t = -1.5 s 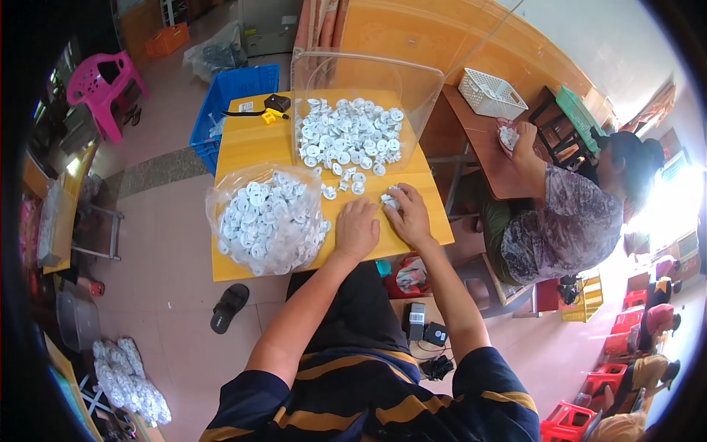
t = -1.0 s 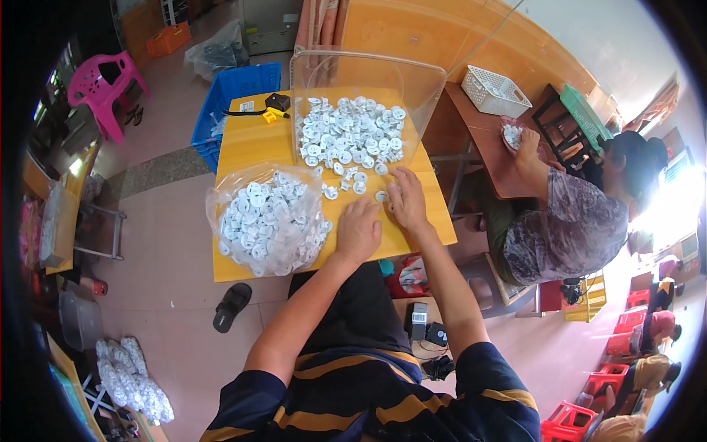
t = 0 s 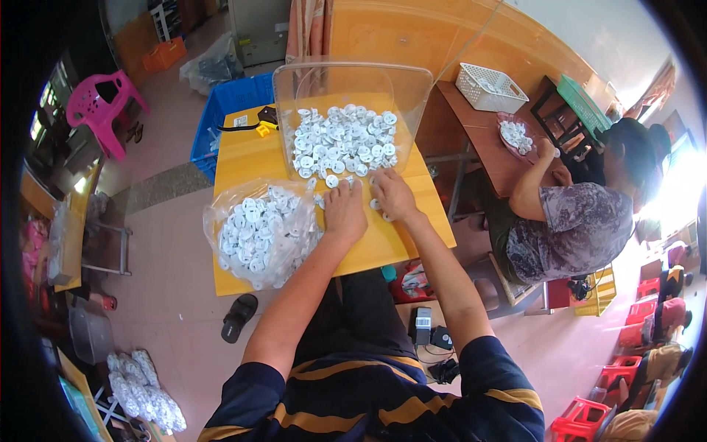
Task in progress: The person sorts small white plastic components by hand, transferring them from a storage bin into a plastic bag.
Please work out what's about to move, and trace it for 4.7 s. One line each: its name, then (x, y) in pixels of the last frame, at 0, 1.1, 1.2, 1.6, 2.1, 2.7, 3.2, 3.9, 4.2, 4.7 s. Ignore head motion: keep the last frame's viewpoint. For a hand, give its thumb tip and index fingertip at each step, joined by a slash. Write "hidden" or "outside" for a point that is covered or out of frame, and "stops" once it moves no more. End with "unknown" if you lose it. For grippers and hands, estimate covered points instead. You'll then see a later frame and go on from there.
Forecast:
handful of white plastic components: (380, 208) (377, 209) (379, 210) (388, 215) (385, 217) (382, 223) (384, 223) (391, 212) (353, 205) (255, 209)
left hand: (357, 207)/(355, 181) (368, 219)/(368, 201) (370, 220)/(370, 200) (388, 234)/(381, 193) (383, 221)/(383, 196) (385, 227)/(381, 213) (387, 223)/(383, 213) (393, 217)/(391, 202) (352, 210)/(350, 184) (263, 216)/(255, 193)
right hand: (375, 185)/(371, 174) (380, 197)/(375, 195) (381, 199)/(377, 196) (397, 206)/(394, 193) (381, 216)/(385, 203) (389, 210)/(389, 209) (390, 206)/(390, 206) (400, 192)/(394, 196) (362, 173)/(350, 180) (259, 185)/(264, 191)

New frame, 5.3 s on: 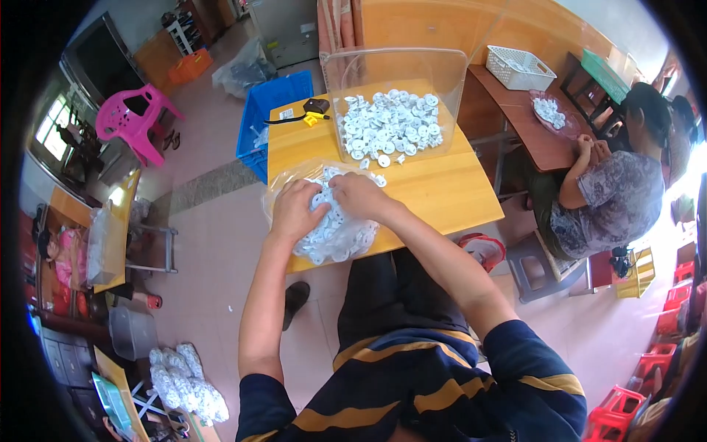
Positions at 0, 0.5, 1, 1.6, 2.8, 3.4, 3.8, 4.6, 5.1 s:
handful of white plastic components: hidden hidden hidden hidden hidden (424, 165) (409, 169) (440, 186) (440, 186)
left hand: (325, 207)/(320, 189) (336, 203)/(339, 183) (350, 203)/(355, 189) (343, 203)/(342, 200) (326, 198)/(326, 186) (326, 189)/(328, 177) (409, 227)/(413, 202) (404, 203)/(403, 177) (406, 203)/(411, 178)
right hand: (335, 191)/(333, 186) (355, 182)/(362, 167) (357, 182)/(365, 182) (396, 159)/(397, 160) (382, 171)/(380, 158) (386, 188)/(384, 180) (415, 188)/(416, 171) (458, 183)/(454, 170) (459, 183)/(454, 173)

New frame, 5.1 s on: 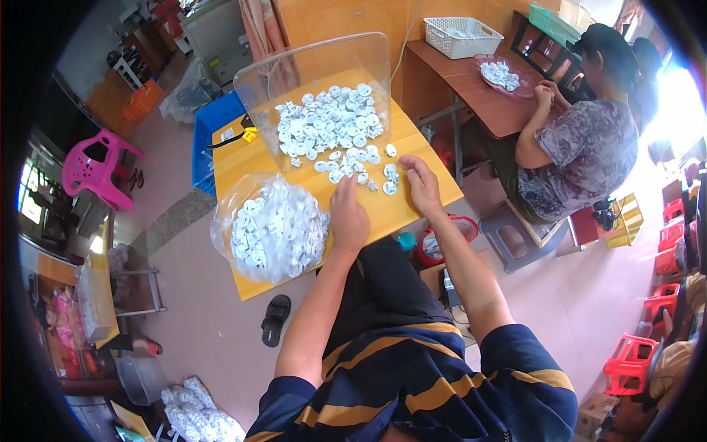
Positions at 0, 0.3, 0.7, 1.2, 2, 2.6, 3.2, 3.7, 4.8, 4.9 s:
left hand: (355, 202)/(354, 176) (366, 206)/(371, 174) (360, 205)/(357, 173) (366, 205)/(371, 177) (368, 205)/(372, 179) (368, 207)/(373, 181) (362, 205)/(363, 178) (361, 206)/(361, 179) (364, 189)/(360, 164) (363, 188)/(359, 164)
right hand: (409, 169)/(402, 159) (409, 169)/(402, 160) (409, 170)/(401, 161) (398, 179)/(392, 160) (392, 194)/(386, 165) (392, 194)/(382, 170) (401, 168)/(393, 147) (373, 156)/(363, 148) (382, 157)/(365, 151) (381, 158)/(364, 152)

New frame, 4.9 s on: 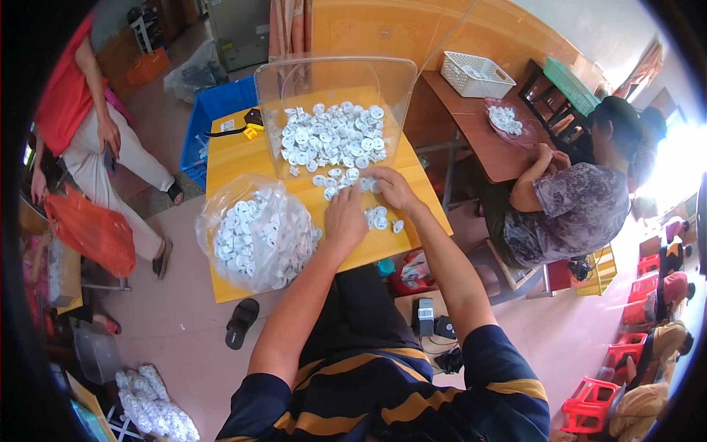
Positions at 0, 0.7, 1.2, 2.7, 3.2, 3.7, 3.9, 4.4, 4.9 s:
handful of white plastic components: (377, 217) (379, 210) (381, 212) (391, 211) (266, 166) (264, 207) (272, 220) hidden hidden
left hand: (358, 210)/(359, 185) (360, 217)/(360, 188) (384, 230)/(381, 189) (388, 219)/(389, 197) (275, 177)/(265, 149) (263, 216)/(258, 201) (268, 235)/(264, 213) (264, 222)/(264, 206) (372, 281)/(374, 266)
right hand: (381, 183)/(365, 173) (400, 201)/(392, 178) (375, 221)/(382, 189) (397, 193)/(392, 197) (275, 144)/(266, 155) (267, 205)/(274, 198) (278, 233)/(282, 201) (300, 177)/(296, 170) (340, 190)/(336, 182)

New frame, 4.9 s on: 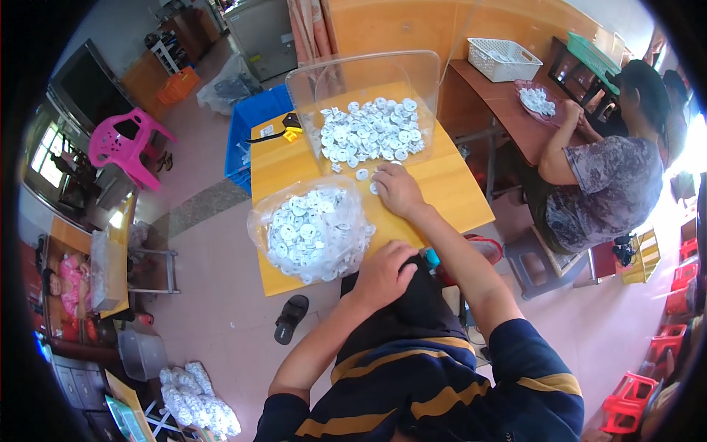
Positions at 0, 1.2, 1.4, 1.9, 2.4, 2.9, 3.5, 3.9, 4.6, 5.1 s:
handful of white plastic components: (376, 183) (408, 190) (408, 191) (409, 191) (409, 191) (408, 193) (401, 194) (398, 195) (412, 201) (412, 201)
left hand: (414, 269)/(416, 255) (400, 215)/(397, 190) (399, 215)/(397, 193) (398, 214)/(396, 190) (398, 213)/(394, 187) (398, 214)/(395, 188) (400, 213)/(393, 186) (397, 213)/(388, 185) stops
right hand: (379, 184)/(375, 177) (428, 183)/(422, 176) (422, 190)/(416, 183) (429, 185)/(421, 176) (425, 187)/(420, 169) (422, 190)/(419, 165) (399, 201)/(398, 185) (404, 198)/(402, 181) (412, 170)/(406, 160) (401, 163)/(388, 151)

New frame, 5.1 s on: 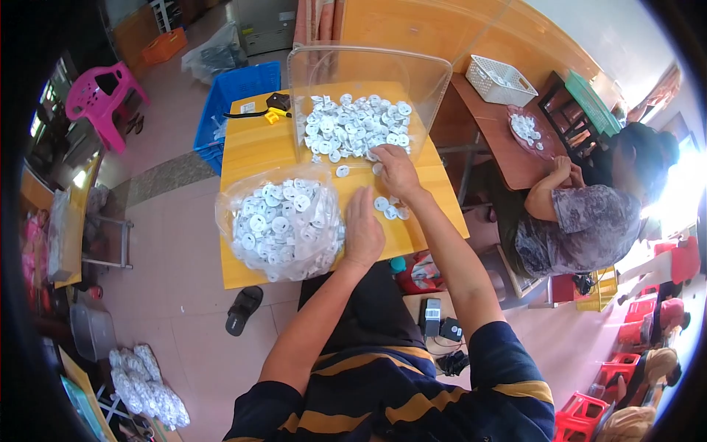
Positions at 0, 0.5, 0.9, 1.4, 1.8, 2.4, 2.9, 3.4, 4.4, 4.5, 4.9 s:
handful of white plastic components: (390, 207) (390, 207) (390, 207) (390, 207) (386, 186) (397, 209) (394, 203) (399, 207) (403, 210) (405, 207) (405, 201)
left hand: (370, 218)/(368, 185) (363, 197)/(355, 164) (358, 185)/(351, 156) (350, 180)/(344, 154) (370, 179)/(374, 157) (383, 217)/(388, 181) (388, 213)/(390, 179) (393, 206)/(395, 193) (406, 215)/(400, 202) (407, 213)/(399, 201) (410, 179)/(410, 185)
right hand: (383, 166)/(373, 151) (372, 163)/(366, 155) (378, 166)/(371, 159) (393, 164)/(381, 152) (385, 172)/(373, 161) (392, 219)/(394, 185) (386, 208)/(392, 185) (398, 202)/(399, 197) (410, 201)/(412, 195) (415, 197)/(414, 196) (429, 190)/(421, 197)

